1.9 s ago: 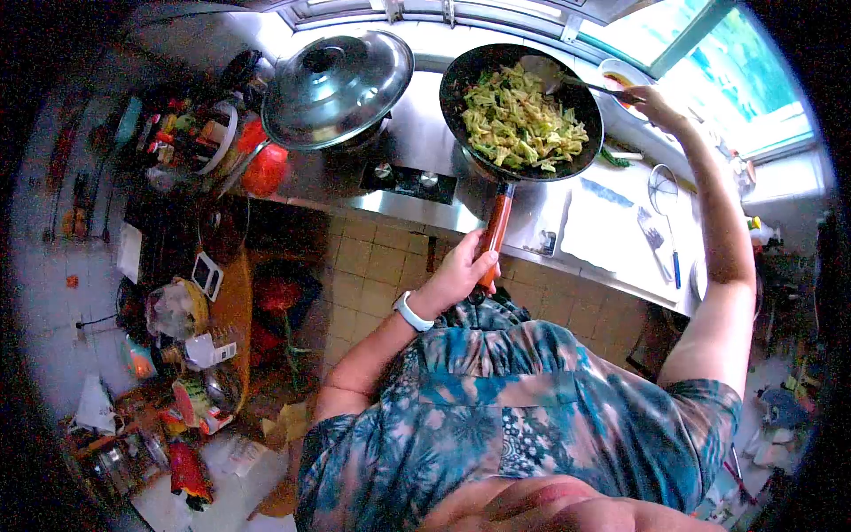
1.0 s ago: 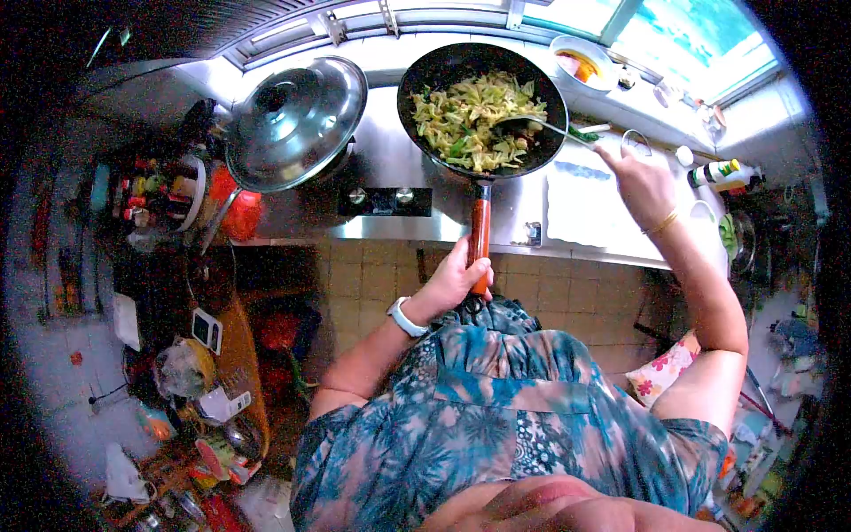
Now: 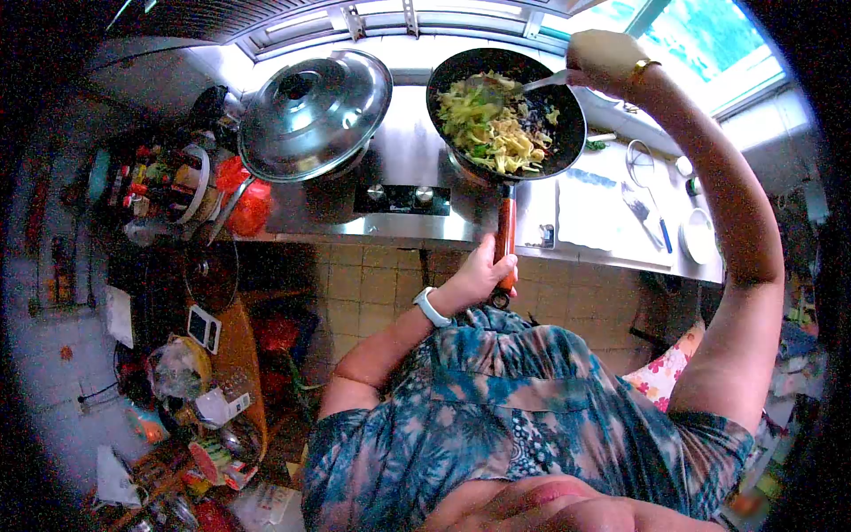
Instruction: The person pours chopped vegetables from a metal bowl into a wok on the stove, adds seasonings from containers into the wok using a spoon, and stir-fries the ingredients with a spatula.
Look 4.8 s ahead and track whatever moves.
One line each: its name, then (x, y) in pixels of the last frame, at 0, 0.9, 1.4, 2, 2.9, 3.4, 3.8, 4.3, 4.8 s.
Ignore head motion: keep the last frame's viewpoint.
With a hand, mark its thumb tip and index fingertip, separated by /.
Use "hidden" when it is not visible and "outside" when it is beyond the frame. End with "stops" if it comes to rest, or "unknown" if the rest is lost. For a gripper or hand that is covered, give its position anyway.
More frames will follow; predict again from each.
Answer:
metal spatula: (521, 88) (535, 65) (563, 144) (564, 153) (542, 121) (528, 126) (523, 141) (577, 125) (594, 126)
left hand: (517, 256)/(514, 249) (492, 266)/(494, 254) (498, 258)/(501, 245) (504, 257)/(505, 248) (503, 257)/(502, 251) (496, 258)/(498, 248) (497, 257)/(498, 249) (501, 256)/(503, 251) (503, 260)/(507, 247)
right hand: (574, 80)/(587, 76) (590, 65)/(590, 61) (649, 195)/(629, 166) (627, 206)/(612, 182) (604, 170)/(588, 144) (595, 192)/(583, 171) (585, 186)/(579, 179) (630, 159)/(628, 153) (660, 153)/(661, 151)

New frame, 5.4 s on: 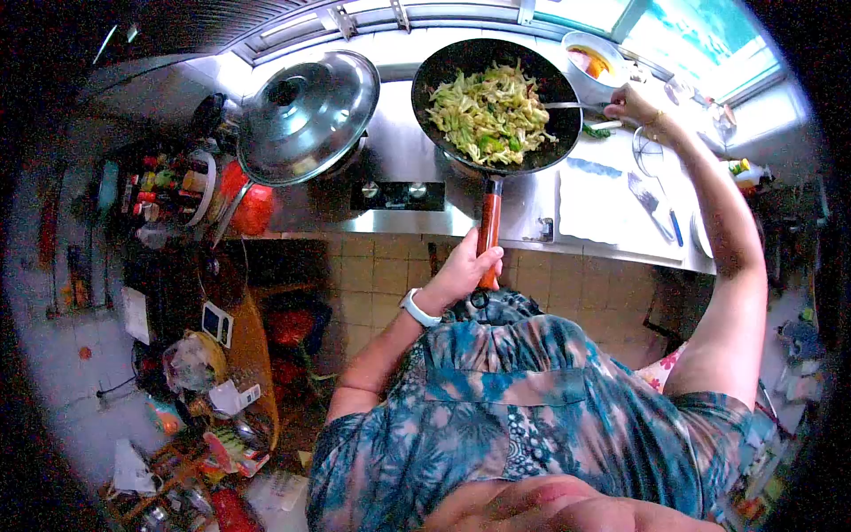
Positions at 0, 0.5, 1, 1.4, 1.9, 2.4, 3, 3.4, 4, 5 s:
metal spatula: (564, 105) (526, 94) (557, 68) (532, 54) (534, 92) (540, 146) (572, 84) (527, 82) (533, 139) (487, 78)
right hand: (609, 108)/(619, 107) (612, 116)/(615, 118) (625, 70)/(630, 69) (576, 45)/(579, 37) (625, 107)/(604, 93) (623, 185)/(602, 158) (631, 71)/(632, 76) (583, 85)/(589, 90) (637, 181)/(596, 148) (579, 75)/(557, 63)

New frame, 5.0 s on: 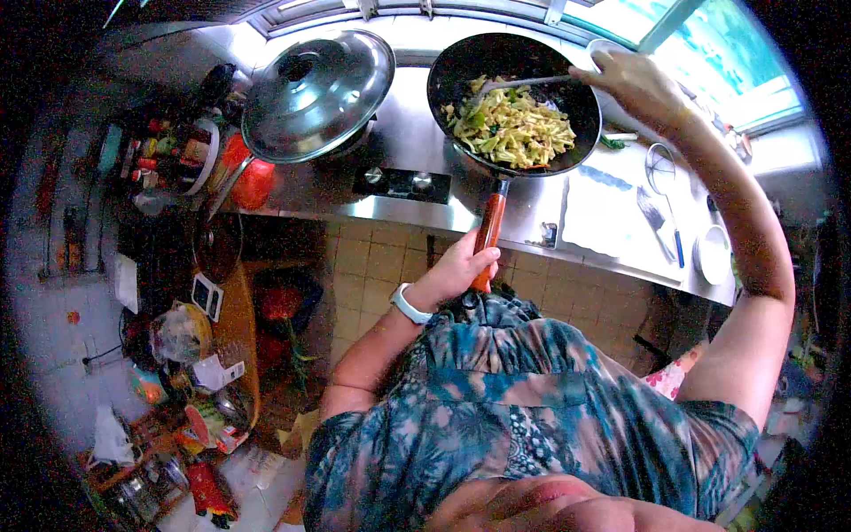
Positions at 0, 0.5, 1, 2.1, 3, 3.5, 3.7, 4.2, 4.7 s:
metal spatula: (519, 82) (595, 134) (600, 132) (552, 111) (552, 64) (576, 135) (588, 171) (542, 129) (526, 113)
left hand: (498, 250)/(504, 235) (499, 245)/(504, 233) (502, 247)/(507, 233) (502, 253)/(508, 241) (479, 254)/(484, 240) (478, 255)/(484, 239) (481, 256)/(486, 237) (487, 258)/(493, 236) (485, 258)/(486, 246)
right hand: (611, 95)/(591, 79) (684, 218)/(662, 182) (670, 189)/(652, 159) (608, 158)/(610, 160) (604, 68)/(610, 73) (666, 185)/(643, 153) (667, 221)/(651, 191) (622, 177)/(607, 153) (593, 156)/(585, 137)

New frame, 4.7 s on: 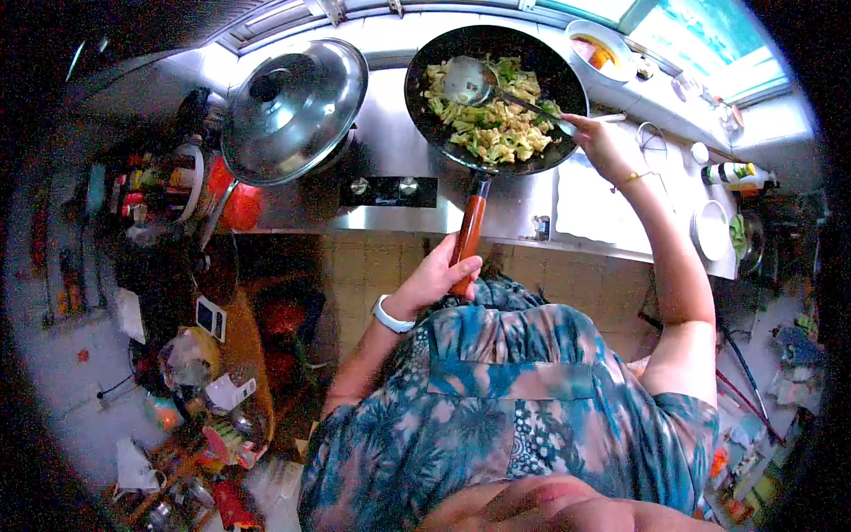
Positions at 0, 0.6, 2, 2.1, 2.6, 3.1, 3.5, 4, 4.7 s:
metal spatula: (511, 98) (562, 100) (556, 40) (521, 40) (548, 98) (567, 78) (524, 87) (541, 128) (556, 79)
right hand: (586, 138)/(574, 119) (624, 142)/(613, 121) (615, 43)/(621, 45) (578, 35)/(579, 34) (650, 129)/(620, 102) (659, 115)/(637, 98) (596, 113)/(587, 105) (620, 160)/(609, 148) (602, 67)/(604, 55)

